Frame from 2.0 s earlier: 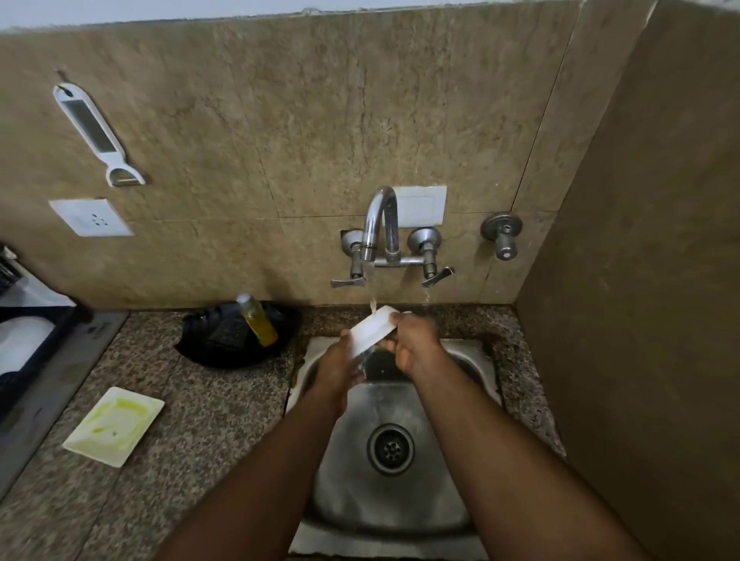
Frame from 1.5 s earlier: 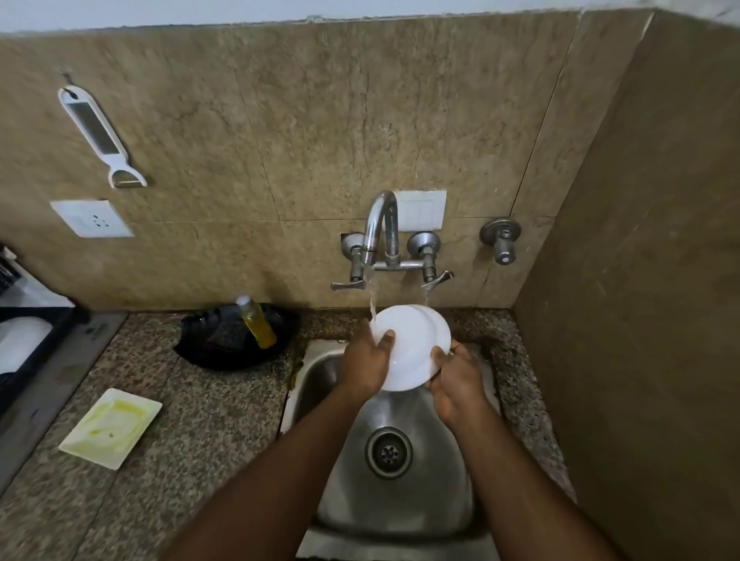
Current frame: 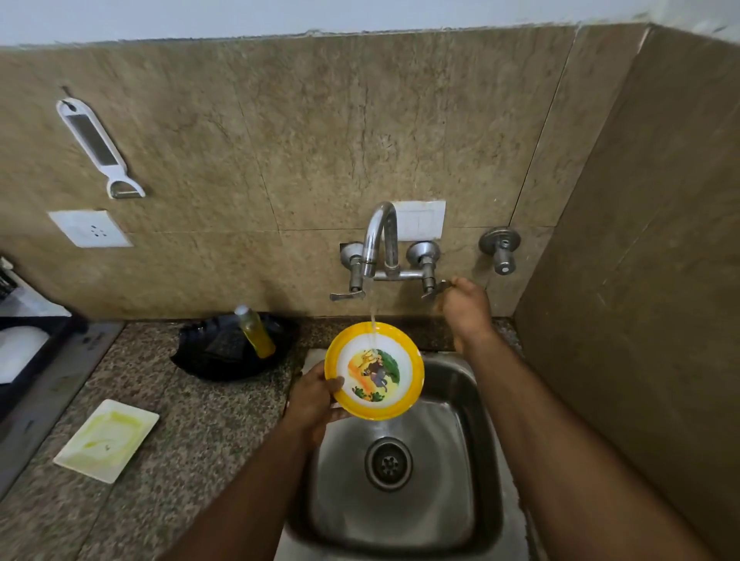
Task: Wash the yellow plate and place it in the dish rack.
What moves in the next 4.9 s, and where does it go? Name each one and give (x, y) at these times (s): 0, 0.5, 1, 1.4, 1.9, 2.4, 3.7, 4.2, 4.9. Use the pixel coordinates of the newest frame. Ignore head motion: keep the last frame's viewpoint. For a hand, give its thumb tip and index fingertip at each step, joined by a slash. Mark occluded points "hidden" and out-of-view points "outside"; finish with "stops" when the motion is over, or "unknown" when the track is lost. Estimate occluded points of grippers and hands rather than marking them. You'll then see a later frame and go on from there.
yellow-rimmed round plate: (375, 370) (384, 359) (382, 348) (379, 334) (365, 321) (366, 320) (252, 352) (66, 342) outside
left hand: (345, 381)/(348, 363) (350, 369)/(351, 348) (345, 351)/(346, 328) (332, 341)/(332, 315) (313, 330)/(313, 302) (314, 331)/(314, 302) (201, 372)/(202, 344) outside outside
right hand: (438, 300)/(428, 286) (418, 354)/(420, 344) (437, 352)/(423, 341) (441, 340)/(423, 317) (438, 332)/(414, 293) (442, 332)/(416, 290) (302, 351)/(295, 349) (114, 343)/(102, 337) outside

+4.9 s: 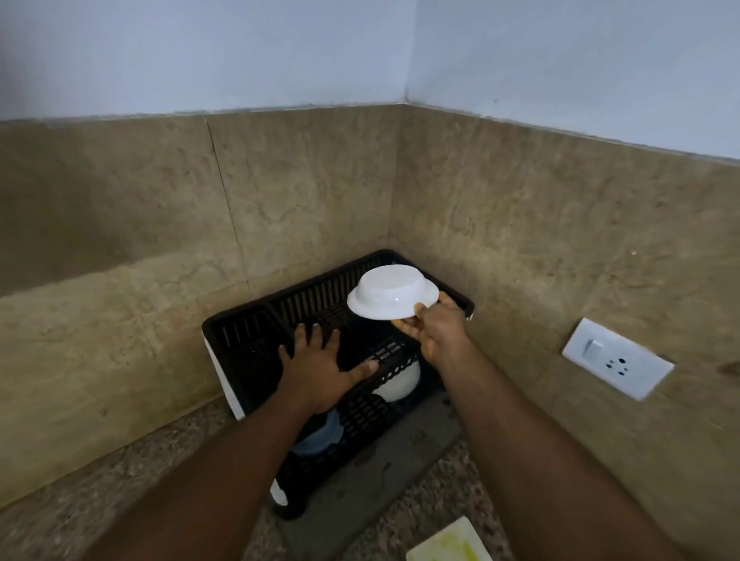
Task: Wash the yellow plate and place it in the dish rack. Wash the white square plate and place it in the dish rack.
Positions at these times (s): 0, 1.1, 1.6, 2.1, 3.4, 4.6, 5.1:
white square plate: (451, 548) (451, 548) outside outside outside outside outside
left hand: (375, 361)/(335, 327) (410, 421)/(402, 394) outside outside outside outside outside
right hand: (415, 308)/(420, 290) (442, 398)/(450, 388) outside outside outside outside outside

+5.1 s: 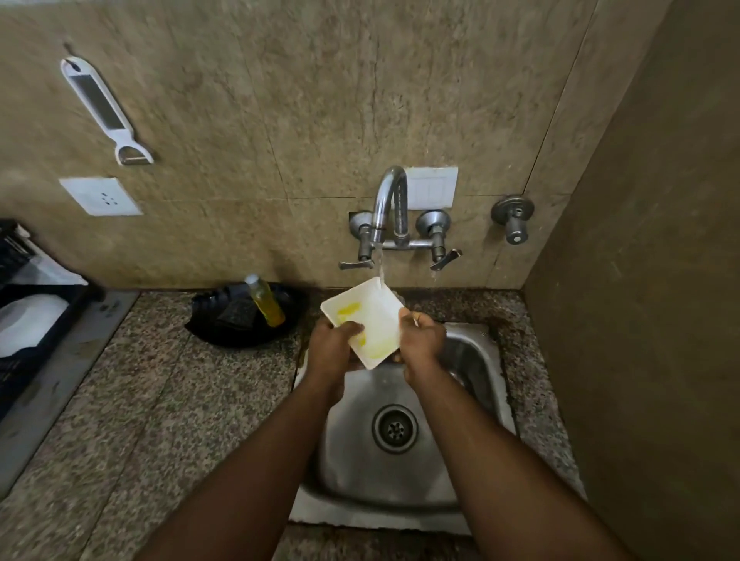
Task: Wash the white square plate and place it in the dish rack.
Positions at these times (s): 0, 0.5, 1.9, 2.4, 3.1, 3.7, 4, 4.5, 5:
white square plate: (367, 320) (373, 334) (369, 336) (366, 321) (364, 316) (351, 330) (353, 306) (359, 318) (379, 327)
left hand: (360, 328)/(356, 313) (345, 332)/(358, 335) (349, 342)/(354, 341) (339, 303)/(357, 318) (339, 297)/(365, 317) (328, 309)/(329, 312) (324, 305)/(325, 304) (341, 320)/(338, 327) (378, 349)/(362, 332)
right hand: (402, 310)/(399, 318) (391, 350)/(393, 332) (391, 323)/(403, 292) (396, 326)/(399, 323) (391, 321)/(388, 304) (375, 348)/(388, 318) (370, 329)/(390, 310) (372, 338)/(392, 309) (398, 349)/(397, 327)

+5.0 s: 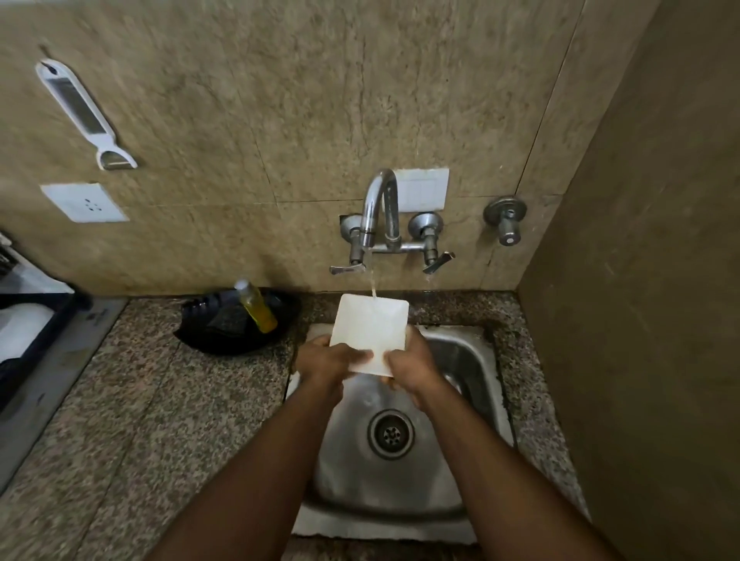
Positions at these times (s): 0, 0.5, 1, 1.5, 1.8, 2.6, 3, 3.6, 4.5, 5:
white square plate: (370, 333) (376, 356) (388, 336) (377, 321) (376, 323) (379, 328) (372, 327) (400, 320) (389, 336) (383, 353)
left hand: (371, 355)/(354, 338) (352, 334)/(369, 342) (364, 321)/(382, 329) (358, 324)/(364, 317) (352, 320)/(361, 314) (382, 360)/(371, 331) (358, 309)/(342, 339) (403, 339)/(400, 304) (408, 347)/(407, 310) (363, 302)/(362, 311)
right hand: (391, 354)/(390, 332) (382, 383)/(380, 350) (380, 346)/(390, 314) (366, 352)/(371, 317) (359, 344)/(358, 309) (395, 332)/(398, 325) (381, 328)/(393, 322) (411, 327)/(403, 336) (407, 327)/(398, 349) (392, 325)/(398, 327)

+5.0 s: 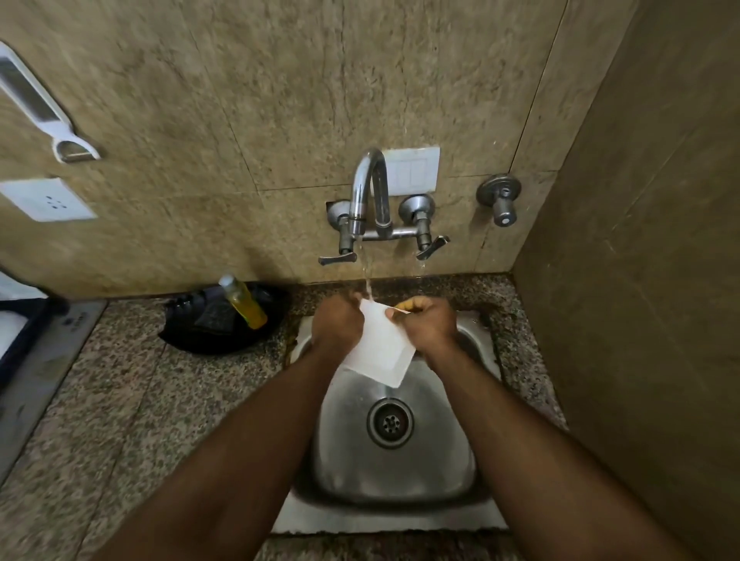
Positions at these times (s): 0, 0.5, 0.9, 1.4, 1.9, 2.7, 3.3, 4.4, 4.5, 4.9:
white square plate: (379, 344) (355, 328) (368, 341) (380, 325) (383, 333) (391, 333) (392, 333) (352, 313) (360, 307) (389, 298)
left hand: (356, 293)/(355, 302) (333, 306)/(336, 305) (332, 334)/(328, 339) (353, 287)/(383, 310) (365, 305)/(370, 307) (369, 281)/(378, 293) (380, 285)/(378, 302) (316, 291)/(321, 292) (324, 288)/(329, 287) (361, 282)/(364, 276)
right hand: (387, 315)/(394, 317) (378, 305)/(380, 295) (407, 329)/(400, 331) (407, 344)/(389, 311) (393, 303)/(400, 283) (400, 300)/(408, 288) (394, 293)/(407, 284) (386, 304)/(375, 297) (395, 303)/(386, 290) (422, 292)/(418, 278)

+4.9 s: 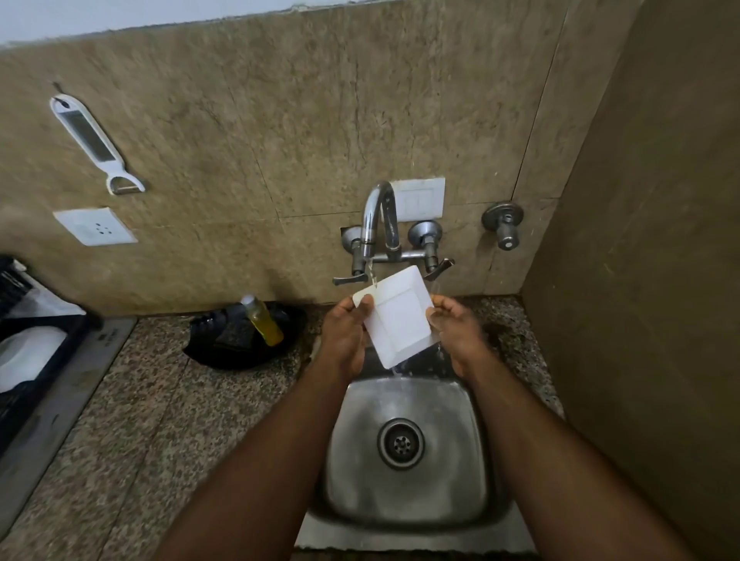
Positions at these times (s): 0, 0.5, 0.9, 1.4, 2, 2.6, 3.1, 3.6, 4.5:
white square plate: (398, 317) (378, 345) (378, 358) (373, 366) (376, 331) (376, 301) (374, 307) (372, 323) (54, 371)
left hand: (371, 302)/(375, 295) (358, 322)/(361, 319) (355, 341)/(359, 335) (342, 381)/(342, 356) (333, 343)/(332, 330) (326, 320)/(325, 310) (325, 325)/(323, 317) (326, 340)/(326, 333) outside
right hand: (430, 312)/(425, 299) (430, 265)/(434, 268) (407, 358)/(404, 351) (410, 387)/(397, 375) (416, 323)/(430, 309) (420, 293)/(426, 275) (419, 301)/(424, 284) (417, 317)/(419, 302) (89, 343)/(72, 342)

